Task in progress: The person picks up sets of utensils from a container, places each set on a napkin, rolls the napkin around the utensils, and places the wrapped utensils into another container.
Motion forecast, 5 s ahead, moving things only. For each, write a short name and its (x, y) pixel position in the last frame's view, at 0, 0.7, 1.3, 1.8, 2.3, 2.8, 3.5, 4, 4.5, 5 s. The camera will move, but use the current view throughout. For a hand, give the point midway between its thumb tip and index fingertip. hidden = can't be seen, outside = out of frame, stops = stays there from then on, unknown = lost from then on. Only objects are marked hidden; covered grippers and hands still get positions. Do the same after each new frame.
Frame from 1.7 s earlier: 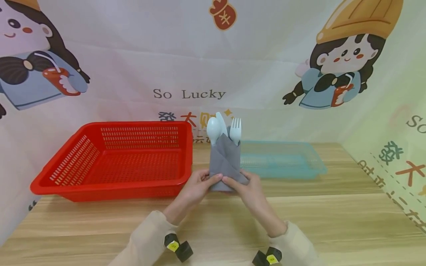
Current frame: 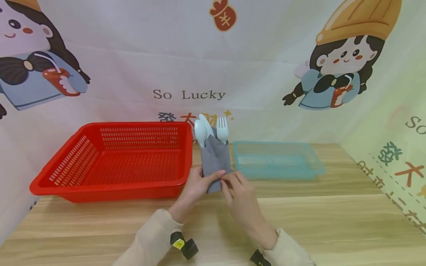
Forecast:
gray napkin bundle with white plastic utensils: (215, 155) (214, 155) (214, 155) (214, 154) (216, 154) (220, 154) (215, 153) (218, 159) (216, 159) (217, 164)
left hand: (217, 166) (215, 164) (215, 165) (215, 163) (217, 165) (220, 166) (217, 163) (218, 169) (216, 171) (215, 174)
right hand: (216, 178) (223, 172) (222, 173) (219, 175) (212, 180) (208, 183) (220, 172) (221, 176) (222, 177) (222, 182)

